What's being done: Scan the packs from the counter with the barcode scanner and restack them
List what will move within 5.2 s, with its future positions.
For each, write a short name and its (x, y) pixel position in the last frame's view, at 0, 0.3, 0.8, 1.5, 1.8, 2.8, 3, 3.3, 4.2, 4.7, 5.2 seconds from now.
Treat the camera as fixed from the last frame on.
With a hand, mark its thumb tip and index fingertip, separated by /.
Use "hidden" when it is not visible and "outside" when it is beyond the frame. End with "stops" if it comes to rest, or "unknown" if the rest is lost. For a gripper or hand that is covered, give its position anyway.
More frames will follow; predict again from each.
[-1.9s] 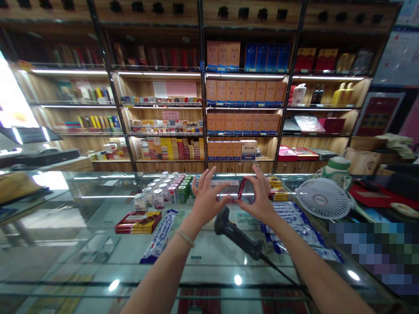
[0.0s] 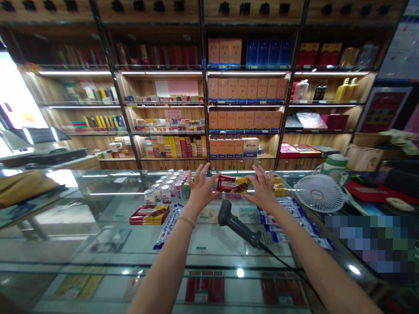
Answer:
red and yellow pack: (232, 184) (230, 178) (199, 187) (150, 208) stops
left hand: (218, 192)/(219, 175) (215, 187)/(215, 169) (184, 200)/(183, 178) (132, 220)/(139, 200) (130, 226)/(138, 205) (132, 229)/(139, 200) (132, 227)/(139, 198) (143, 211)/(147, 189) (213, 183)/(212, 171) (245, 178)/(241, 166) (266, 180)/(259, 167)
right hand: (243, 192)/(246, 178) (242, 187)/(244, 171) (210, 196)/(214, 180) (158, 214)/(169, 199) (150, 221)/(164, 205) (153, 225)/(163, 204) (155, 223)/(162, 200) (165, 211)/(169, 190) (246, 189)/(246, 176) (278, 182)/(280, 170) (282, 186)/(284, 177)

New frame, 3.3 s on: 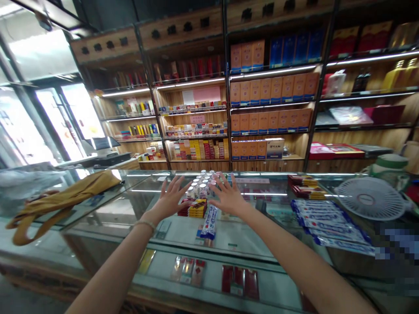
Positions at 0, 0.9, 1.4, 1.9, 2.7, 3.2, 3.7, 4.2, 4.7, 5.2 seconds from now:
red and yellow pack: (308, 189) (308, 189) (308, 189) (308, 189) (309, 182) (308, 179) (296, 166) (270, 168) (267, 177) (267, 181)
left hand: (189, 201)/(191, 184) (249, 180)/(247, 169) (280, 176)/(274, 164) (302, 179)/(293, 166) (308, 188)/(296, 181) (300, 184)/(292, 185) (286, 172)/(280, 173) (259, 176)/(255, 176) (255, 184)/(251, 182) (265, 191)/(259, 172)
right hand: (209, 202)/(209, 185) (281, 187)/(280, 174) (316, 181)/(317, 169) (320, 186)/(322, 177) (317, 185)/(319, 179) (319, 183)/(320, 181) (310, 172)/(309, 171) (283, 173)/(282, 175) (279, 182)/(278, 186) (279, 183)/(279, 187)

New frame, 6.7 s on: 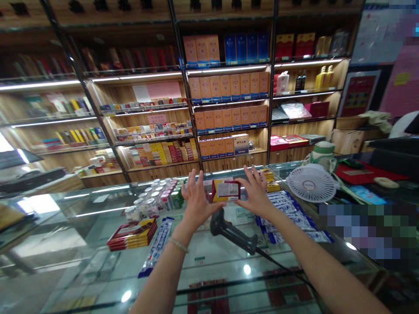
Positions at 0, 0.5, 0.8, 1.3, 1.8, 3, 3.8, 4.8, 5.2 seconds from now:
red and yellow pack: (227, 190) (224, 192) (221, 191) (215, 189) hidden (212, 190) (212, 190) (217, 192) (218, 189)
black handheld barcode scanner: (232, 233) (232, 233) (232, 233) (232, 233) (232, 233) (229, 223) (226, 228) (233, 234) (233, 234)
left hand: (225, 203)/(204, 173) (222, 205)/(218, 183) (218, 204)/(215, 184) (211, 199)/(207, 182) unknown
right hand: (235, 200)/(236, 182) (235, 201)/(235, 183) (232, 200)/(230, 180) (220, 234)/(229, 208) (222, 235)/(227, 224) (227, 229)/(232, 221) (217, 222)/(227, 203) (230, 198)/(229, 181) (229, 199)/(230, 180)

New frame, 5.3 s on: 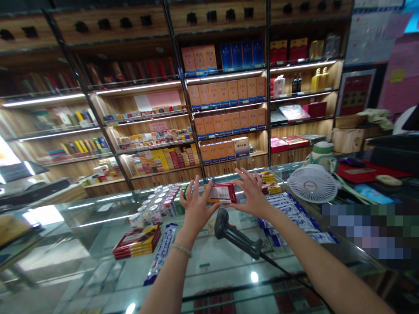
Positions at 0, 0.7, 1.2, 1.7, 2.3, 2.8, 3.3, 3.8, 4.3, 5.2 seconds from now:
red and yellow pack: (220, 193) (225, 197) (221, 193) (225, 192) (224, 190) (204, 200) (162, 219) (139, 232) stops
left hand: (217, 202)/(212, 182) (226, 203)/(222, 199) (219, 197)/(219, 202) (209, 193)/(210, 194) (213, 202)/(208, 184) (191, 212)/(188, 194) (148, 231)/(149, 212) (122, 245)/(123, 228) (125, 251)/(127, 234) (147, 220)/(144, 203)
right hand: (231, 202)/(231, 184) (227, 204)/(226, 189) (226, 205)/(224, 188) (238, 199)/(238, 183) (237, 197)/(236, 181) (218, 209)/(219, 191) (173, 230)/(182, 209) (147, 243)/(158, 222) (147, 250)/(158, 227) (169, 225)/(174, 201)

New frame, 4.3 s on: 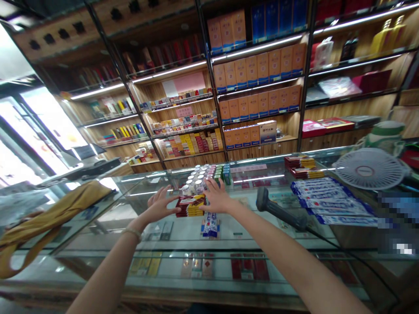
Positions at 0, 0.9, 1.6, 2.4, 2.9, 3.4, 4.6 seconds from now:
red and yellow pack: (307, 171) (307, 171) (307, 171) (307, 171) (307, 171) (306, 165) (272, 155)
left hand: (181, 209)/(178, 198) (197, 187)/(192, 174) (248, 167)/(242, 159) (284, 158)/(275, 151) (301, 162)/(288, 154) (302, 167)/(289, 168) (262, 162)/(257, 163)
right hand: (199, 209)/(203, 194) (217, 192)/(217, 174) (271, 168)/(272, 158) (305, 156)/(308, 147) (315, 164)/(317, 156) (313, 168)/(313, 161) (285, 157)/(283, 161)

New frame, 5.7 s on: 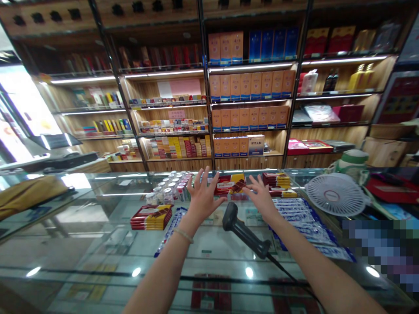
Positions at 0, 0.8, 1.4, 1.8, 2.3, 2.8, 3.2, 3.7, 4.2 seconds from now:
red and yellow pack: (230, 184) (219, 191) (227, 200) (231, 190) (227, 192) (224, 191) (222, 191) (221, 192) (218, 190)
black handheld barcode scanner: (245, 232) (245, 232) (245, 232) (245, 232) (245, 232) (245, 232) (245, 232) (238, 225) (240, 217)
left hand: (225, 198)/(218, 174) (223, 196)/(217, 179) (235, 214)/(230, 186) (225, 206)/(209, 170) (222, 206)/(220, 185) (221, 202)/(217, 184) (218, 202)/(214, 184) (218, 202)/(214, 184) (214, 199)/(210, 183)
right hand: (243, 187)/(241, 192) (233, 200)/(227, 193) (237, 204)/(236, 185) (241, 201)/(243, 183) (238, 202)/(239, 184) (235, 205)/(242, 178) (231, 234)/(243, 204) (235, 231)/(241, 220) (239, 228)/(240, 219)

